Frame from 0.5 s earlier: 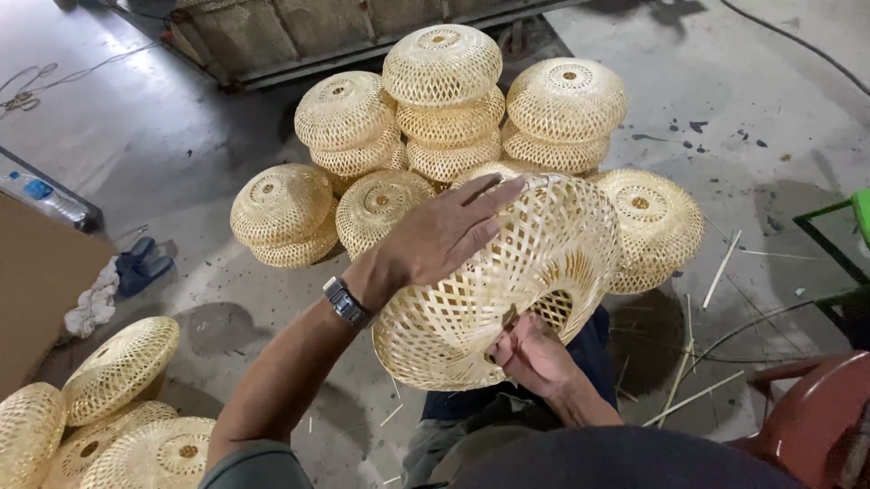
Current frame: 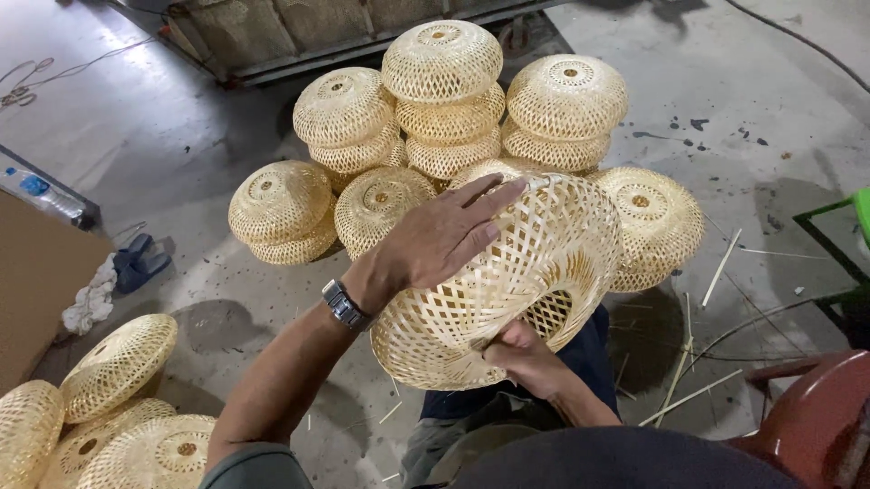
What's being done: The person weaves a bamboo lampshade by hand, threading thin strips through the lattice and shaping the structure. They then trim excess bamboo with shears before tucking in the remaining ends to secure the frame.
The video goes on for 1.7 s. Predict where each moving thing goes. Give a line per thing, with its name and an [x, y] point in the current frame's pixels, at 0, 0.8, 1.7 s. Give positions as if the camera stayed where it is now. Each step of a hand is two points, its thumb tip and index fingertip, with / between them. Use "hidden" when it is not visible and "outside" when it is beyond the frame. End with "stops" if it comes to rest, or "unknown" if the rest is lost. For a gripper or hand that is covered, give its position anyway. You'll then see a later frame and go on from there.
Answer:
right hand: [485, 361]/[473, 339] [546, 289]/[523, 298] [556, 281]/[526, 283]

